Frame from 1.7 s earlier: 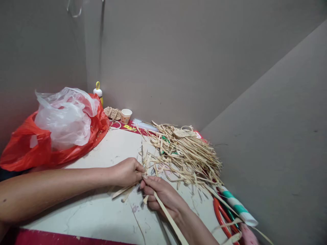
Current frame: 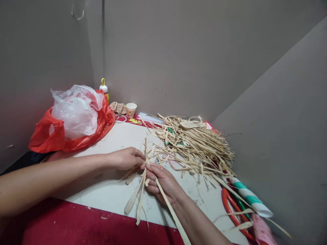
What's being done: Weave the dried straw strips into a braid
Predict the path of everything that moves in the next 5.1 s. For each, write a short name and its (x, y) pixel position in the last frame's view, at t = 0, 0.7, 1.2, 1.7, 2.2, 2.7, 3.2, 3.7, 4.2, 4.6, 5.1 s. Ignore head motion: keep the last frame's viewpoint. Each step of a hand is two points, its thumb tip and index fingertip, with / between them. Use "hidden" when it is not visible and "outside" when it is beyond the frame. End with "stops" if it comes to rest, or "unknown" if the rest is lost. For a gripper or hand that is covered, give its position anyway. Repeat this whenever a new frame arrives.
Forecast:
left hand: (143, 162)/(145, 166) (148, 164)/(145, 172) (148, 163)/(141, 166) (147, 164)/(142, 169) (150, 164)/(144, 168) (152, 162)/(146, 169) (144, 167)/(142, 174) (144, 173)/(146, 177) (143, 167)/(142, 173) (146, 165)/(144, 171) (147, 166)/(141, 170)
right hand: (145, 164)/(143, 167) (145, 164)/(144, 172) (147, 165)/(149, 168) (144, 167)/(143, 179) (138, 183)/(148, 195) (146, 160)/(150, 174) (145, 165)/(148, 175) (143, 162)/(149, 174) (143, 163)/(147, 173) (144, 163)/(144, 171) (142, 168)/(150, 179)

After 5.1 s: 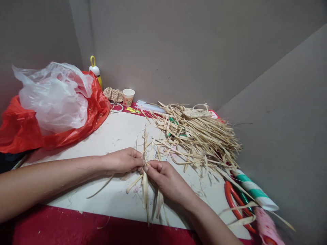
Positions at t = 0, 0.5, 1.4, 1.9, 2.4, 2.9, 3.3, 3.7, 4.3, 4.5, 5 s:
left hand: (147, 164)/(140, 170) (145, 165)/(137, 170) (151, 164)/(143, 167) (151, 164)/(143, 172) (137, 166)/(134, 174) (131, 180)/(134, 181) (131, 208)/(137, 200) (141, 157)/(141, 160) (144, 165)/(141, 176) (146, 165)/(141, 175) (145, 168)/(139, 174)
right hand: (141, 167)/(150, 179) (146, 170)/(154, 180) (136, 207)/(148, 220) (142, 161)/(138, 176) (140, 164)/(142, 177) (142, 166)/(150, 179) (139, 167)/(137, 173) (144, 165)/(141, 172) (142, 168)/(144, 178) (142, 169)/(144, 181) (147, 171)/(154, 184)

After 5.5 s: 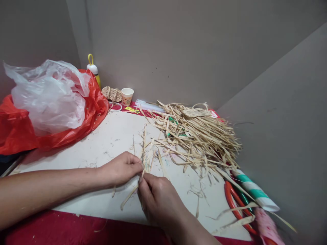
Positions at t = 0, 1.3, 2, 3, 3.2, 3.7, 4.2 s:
left hand: (144, 169)/(137, 177) (149, 170)/(143, 174) (147, 172)/(143, 176) (145, 173)/(140, 177) (144, 174)/(139, 178) stops
right hand: (141, 178)/(141, 192) (148, 149)/(146, 159) (149, 148)/(147, 158) (175, 132)/(172, 131) (169, 134)/(171, 144) (178, 137)/(178, 138) (196, 127)/(196, 127)

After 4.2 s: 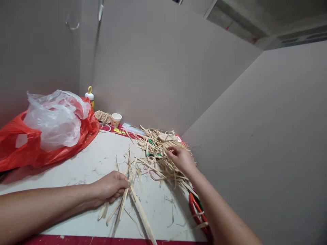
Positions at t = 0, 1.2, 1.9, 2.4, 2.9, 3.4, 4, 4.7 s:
single dried straw strip: hidden (169, 198) (182, 206) (173, 225) (158, 219) hidden hidden hidden
left hand: (131, 186)/(125, 190) (134, 184)/(129, 190) (133, 186)/(129, 191) (134, 185)/(130, 191) (134, 186)/(127, 192) (127, 191)/(124, 198) (128, 202)/(130, 206) (131, 190)/(127, 195)
right hand: (168, 150)/(168, 150) (153, 173)/(154, 175) (157, 172)/(159, 176) (148, 188)/(152, 196) (128, 181)/(131, 195) (127, 183)/(128, 195) (125, 188)/(133, 199) (130, 189)/(134, 194)

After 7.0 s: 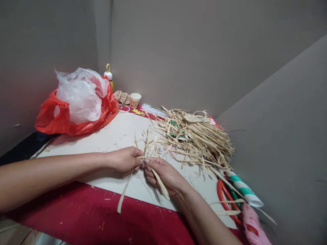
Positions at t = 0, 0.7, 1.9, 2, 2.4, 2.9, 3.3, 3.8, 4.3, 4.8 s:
partly woven straw braid: (145, 158) (144, 158) (143, 162) (143, 164) (145, 161) (145, 162) (147, 164) (147, 162) (149, 164) (147, 160)
left hand: (148, 162)/(139, 169) (147, 162)/(138, 169) (132, 175)/(135, 175) (134, 183)/(136, 183) (143, 158)/(144, 162) (141, 162)/(142, 171) (147, 164)/(142, 170) (147, 163)/(143, 171) (149, 164)/(143, 172) (152, 163)/(146, 169)
right hand: (144, 158)/(147, 168) (144, 159)/(150, 166) (141, 161)/(145, 170) (142, 161)/(140, 168) (145, 161)/(144, 166) (144, 163)/(146, 172) (145, 167)/(147, 176) (148, 164)/(149, 173) (143, 171)/(143, 185) (152, 157)/(149, 163)

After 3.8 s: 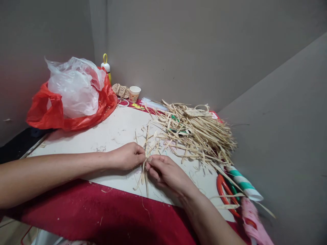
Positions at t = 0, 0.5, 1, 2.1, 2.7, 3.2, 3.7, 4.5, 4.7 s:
left hand: (146, 159)/(141, 167) (147, 160)/(141, 167) (151, 158)/(144, 165) (144, 168)/(146, 174) (142, 158)/(136, 167) (143, 161)/(142, 168) (147, 161)/(144, 169) (147, 161)/(141, 168) (148, 165)/(142, 169)
right hand: (147, 160)/(148, 169) (142, 167)/(141, 180) (151, 153)/(148, 158) (143, 159)/(150, 173) (144, 158)/(144, 166) (144, 159)/(145, 167) (142, 164)/(146, 173) (140, 169)/(141, 183) (142, 173)/(142, 184)

